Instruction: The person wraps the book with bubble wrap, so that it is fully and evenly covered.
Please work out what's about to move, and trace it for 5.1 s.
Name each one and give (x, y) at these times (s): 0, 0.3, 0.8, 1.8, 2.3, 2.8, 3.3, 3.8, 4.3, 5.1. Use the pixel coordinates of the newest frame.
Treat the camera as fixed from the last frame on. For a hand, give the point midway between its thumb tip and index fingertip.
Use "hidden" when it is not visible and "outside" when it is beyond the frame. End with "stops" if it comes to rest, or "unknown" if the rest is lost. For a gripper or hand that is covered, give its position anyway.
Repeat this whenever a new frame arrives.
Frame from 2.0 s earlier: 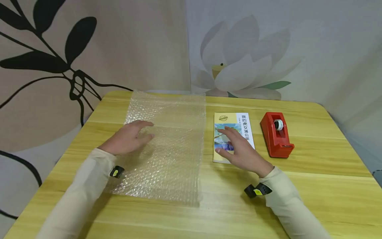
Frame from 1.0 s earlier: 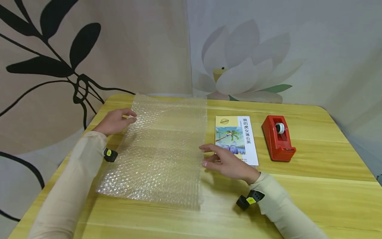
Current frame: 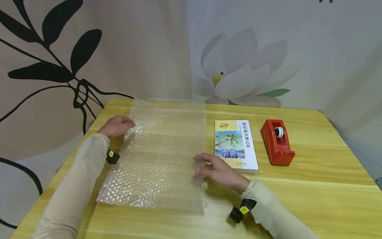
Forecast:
clear bubble wrap sheet: (162, 152) (163, 152) (161, 152) (155, 156) stops
left hand: (131, 123) (130, 124) (127, 124) (113, 133) (108, 141) (108, 140) (125, 131) (146, 134) (175, 135) (204, 128)
right hand: (191, 164) (191, 165) (190, 165) (191, 160) (192, 156) (194, 152) (201, 146) (215, 146) (234, 143) (243, 142)

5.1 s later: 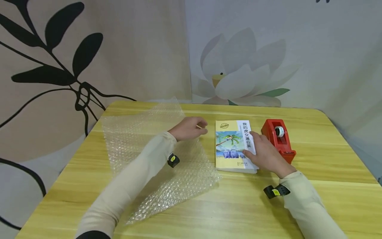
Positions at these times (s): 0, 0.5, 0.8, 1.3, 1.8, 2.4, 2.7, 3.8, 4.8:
yellow and white paperback book: (235, 145) (235, 145) (236, 145) (235, 145) (235, 145) (238, 143) (236, 141) (217, 134) (196, 137)
left hand: (205, 128) (216, 130) (220, 132) (223, 140) (225, 133) (226, 132) (225, 128) (200, 128) (180, 133)
right hand: (243, 142) (242, 142) (242, 144) (242, 147) (241, 148) (244, 144) (241, 143) (226, 133) (205, 136)

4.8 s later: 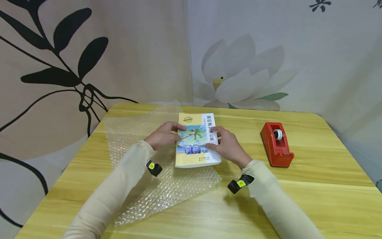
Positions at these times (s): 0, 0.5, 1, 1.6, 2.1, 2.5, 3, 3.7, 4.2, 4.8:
yellow and white paperback book: (196, 139) (181, 138) (167, 136) (157, 137) (153, 136) (155, 136) (154, 137) stops
left hand: (181, 134) (166, 133) (152, 131) (143, 132) (140, 132) (141, 132) (142, 134) (141, 136) stops
right hand: (205, 137) (190, 137) (176, 139) (168, 141) (164, 140) (165, 139) (164, 141) (165, 143) (165, 143) (165, 157)

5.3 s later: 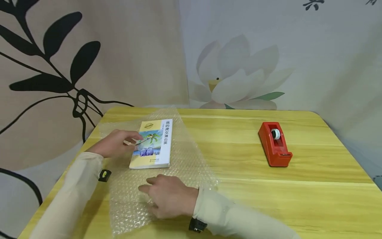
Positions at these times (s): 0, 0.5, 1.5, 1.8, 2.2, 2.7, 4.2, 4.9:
clear bubble wrap sheet: (151, 164) (151, 164) (151, 161) (151, 158) (151, 151) (151, 147) stops
left hand: (137, 144) (125, 162) (119, 178) (117, 174) (123, 171) (122, 170) (129, 155) (142, 156)
right hand: (143, 199) (146, 206) (152, 191) (155, 184) (152, 172) (167, 167) (181, 158) (182, 158)

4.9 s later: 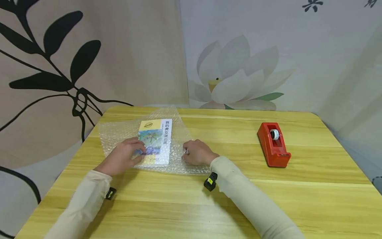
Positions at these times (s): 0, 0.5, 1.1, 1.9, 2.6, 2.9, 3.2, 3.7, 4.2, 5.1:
left hand: (141, 155) (144, 158) (141, 152) (147, 123) (148, 113) (149, 113) (150, 112) (150, 116) (150, 125) (152, 133)
right hand: (181, 158) (175, 149) (148, 164) (148, 165) (149, 164) (150, 164) (151, 164) (151, 163) (150, 163) (152, 150)

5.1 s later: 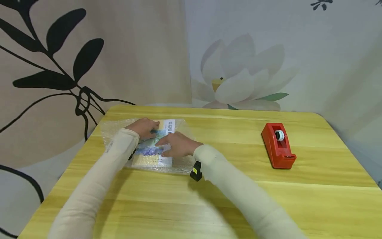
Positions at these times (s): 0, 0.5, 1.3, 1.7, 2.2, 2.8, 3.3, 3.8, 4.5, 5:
clear bubble wrap sheet: (155, 146) (155, 146) (155, 146) (155, 146) (156, 144) (161, 147) (161, 147) (162, 148) stops
left hand: (155, 132) (154, 134) (105, 128) (114, 132) (125, 122) (159, 137) (153, 145) stops
right hand: (155, 150) (162, 137) (163, 136) (163, 136) (164, 137) (165, 136) (164, 135) (170, 131) (194, 146) (201, 155)

